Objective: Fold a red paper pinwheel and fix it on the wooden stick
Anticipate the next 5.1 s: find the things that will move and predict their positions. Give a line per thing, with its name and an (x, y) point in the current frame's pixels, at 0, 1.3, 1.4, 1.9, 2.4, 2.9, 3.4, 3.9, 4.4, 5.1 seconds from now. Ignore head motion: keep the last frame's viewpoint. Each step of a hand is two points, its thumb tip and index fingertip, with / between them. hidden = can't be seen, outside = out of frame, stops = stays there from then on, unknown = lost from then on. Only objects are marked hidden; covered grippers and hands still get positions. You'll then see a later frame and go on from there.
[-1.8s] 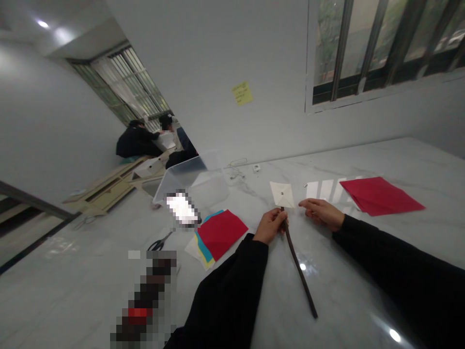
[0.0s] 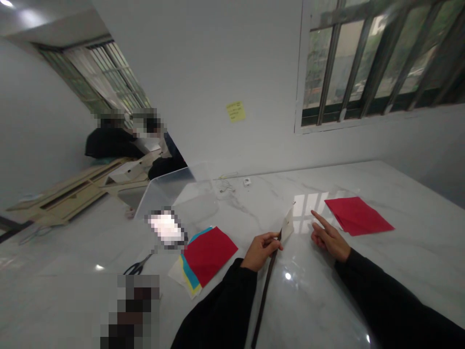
dark wooden stick: (265, 289) (264, 294) (265, 290) (266, 286) (267, 283) (267, 287) (292, 293) (308, 299) (303, 307) (297, 311)
white pinwheel paper: (287, 227) (292, 223) (291, 221) (295, 224) (292, 221) (290, 221) (276, 215) (281, 225) (281, 235) (284, 237)
small metal pin: (289, 226) (293, 225) (292, 222) (295, 224) (292, 222) (291, 222) (276, 215) (282, 224) (281, 233) (283, 237)
left hand: (282, 241)/(283, 236) (285, 249)/(281, 244) (283, 247)/(280, 243) (285, 248)/(281, 243) (283, 245)/(279, 240) (283, 247)/(280, 241) (283, 245)/(284, 240) (288, 251)/(289, 244) (281, 240)/(281, 230) (284, 241)/(284, 231)
right hand: (313, 222)/(311, 211) (311, 229)/(301, 226) (306, 235)/(307, 257) (311, 225)/(303, 236) (311, 225)/(309, 215) (313, 267)/(309, 281) (301, 268)/(293, 270) (292, 273)/(289, 276) (290, 289)/(289, 290) (297, 246)/(297, 254)

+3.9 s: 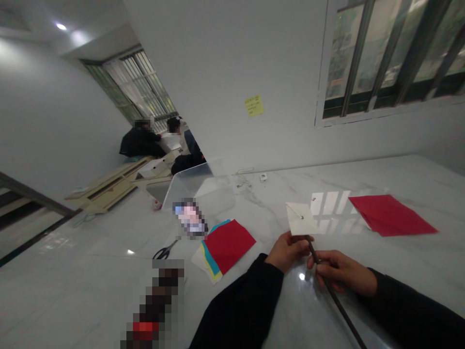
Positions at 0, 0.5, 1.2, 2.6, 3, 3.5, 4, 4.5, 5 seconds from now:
dark wooden stick: (333, 294) (327, 301) (321, 305) (333, 305) (336, 310) stops
white pinwheel paper: (302, 218) (301, 228) (304, 231) (306, 231) (304, 236) (304, 236) (304, 238) (307, 240) (310, 243)
small metal pin: (302, 217) (301, 226) (303, 230) (308, 231) (305, 235) (305, 235) (305, 237) (310, 240) hidden
left hand: (310, 244)/(310, 238) (302, 233)/(301, 224) (304, 234)/(304, 225) (300, 228)/(302, 224) (304, 234)/(303, 231) (304, 235)/(302, 230) (306, 236)/(303, 230) (311, 239)/(307, 232) (315, 243)/(312, 240)
right hand: (314, 267)/(309, 270) (313, 282)/(310, 283) (319, 240)/(318, 249) (322, 238)/(327, 247) (320, 242)/(325, 251) (320, 240)/(325, 250) (324, 238)/(325, 224) (314, 252)/(312, 243) (317, 247)/(315, 243)

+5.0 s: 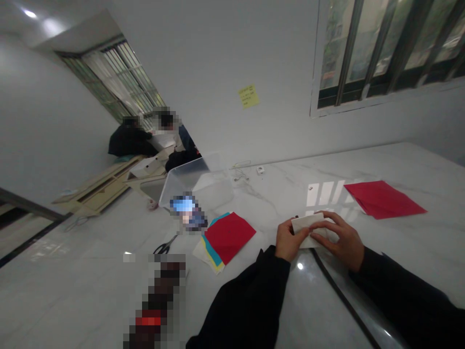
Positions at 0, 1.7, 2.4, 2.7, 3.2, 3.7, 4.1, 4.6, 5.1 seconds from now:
white pinwheel paper: (308, 229) (303, 214) (301, 216) (303, 218) (302, 217) (300, 215) (297, 213) stops
left hand: (313, 229)/(310, 227) (294, 220)/(287, 212) (297, 222)/(289, 212) (300, 225)/(292, 212) (297, 222)/(291, 210) (290, 219)/(282, 207) (280, 215)/(275, 215) (282, 217)/(286, 217) (284, 216)/(281, 206)
right hand: (315, 233)/(313, 229) (313, 195)/(309, 195) (302, 223)/(308, 197) (309, 220)/(308, 197) (311, 219)/(311, 198) (312, 212)/(317, 205) (312, 214)/(311, 213) (313, 214)/(307, 202) (317, 212)/(312, 199)

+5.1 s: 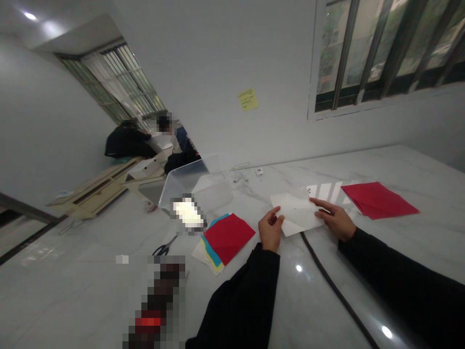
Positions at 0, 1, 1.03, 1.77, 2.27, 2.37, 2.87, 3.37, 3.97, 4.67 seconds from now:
dark wooden stick: (329, 280) (329, 280) (329, 280) (329, 280) (329, 280) (329, 280) (329, 280) (330, 280) (318, 277) (317, 271)
white pinwheel paper: (296, 212) (304, 214) (304, 213) (297, 225) (246, 213) (235, 210) (228, 231) stops
creased red paper sheet: (379, 200) (379, 200) (379, 200) (379, 200) (379, 200) (379, 200) (379, 200) (383, 197) (374, 197) (356, 183)
left hand: (283, 216)/(280, 207) (288, 218)/(282, 207) (288, 218)/(282, 207) (291, 220)/(292, 211) unknown
right hand: (315, 212)/(311, 200) (324, 213)/(320, 205) (324, 212)/(320, 205) (320, 217)/(315, 211) (321, 215)/(312, 210) (319, 215)/(312, 211) (316, 218)/(309, 214) (348, 196)/(343, 195) (361, 200)/(359, 195) (382, 176)/(376, 173)

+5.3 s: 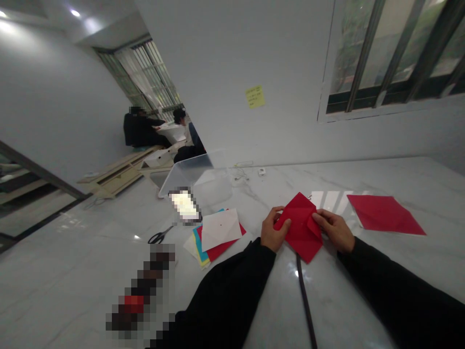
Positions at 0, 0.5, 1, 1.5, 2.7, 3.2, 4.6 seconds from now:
creased red paper sheet: (299, 227) (304, 223) (302, 226) (301, 227) (301, 229) (303, 229) (302, 218)
left hand: (292, 220)/(287, 211) (277, 209)/(285, 213) (296, 222)/(291, 214) (300, 227)/(296, 216) (303, 229)/(299, 220) (303, 228)/(298, 216) (305, 229)/(287, 203)
right hand: (313, 216)/(308, 218) (311, 218)/(305, 220) (307, 222)/(300, 222) (307, 224)/(301, 224) (306, 227)/(301, 227) (306, 226)/(303, 226) (305, 224)/(300, 223)

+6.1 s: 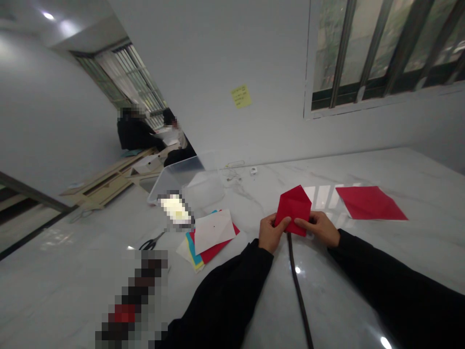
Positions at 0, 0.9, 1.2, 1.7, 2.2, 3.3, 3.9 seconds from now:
right hand: (296, 219)/(293, 221) (301, 212)/(298, 219) (312, 201)/(298, 209) (296, 224)/(291, 222) (300, 213)/(292, 216) (297, 217)/(291, 215) (297, 219)/(291, 216)

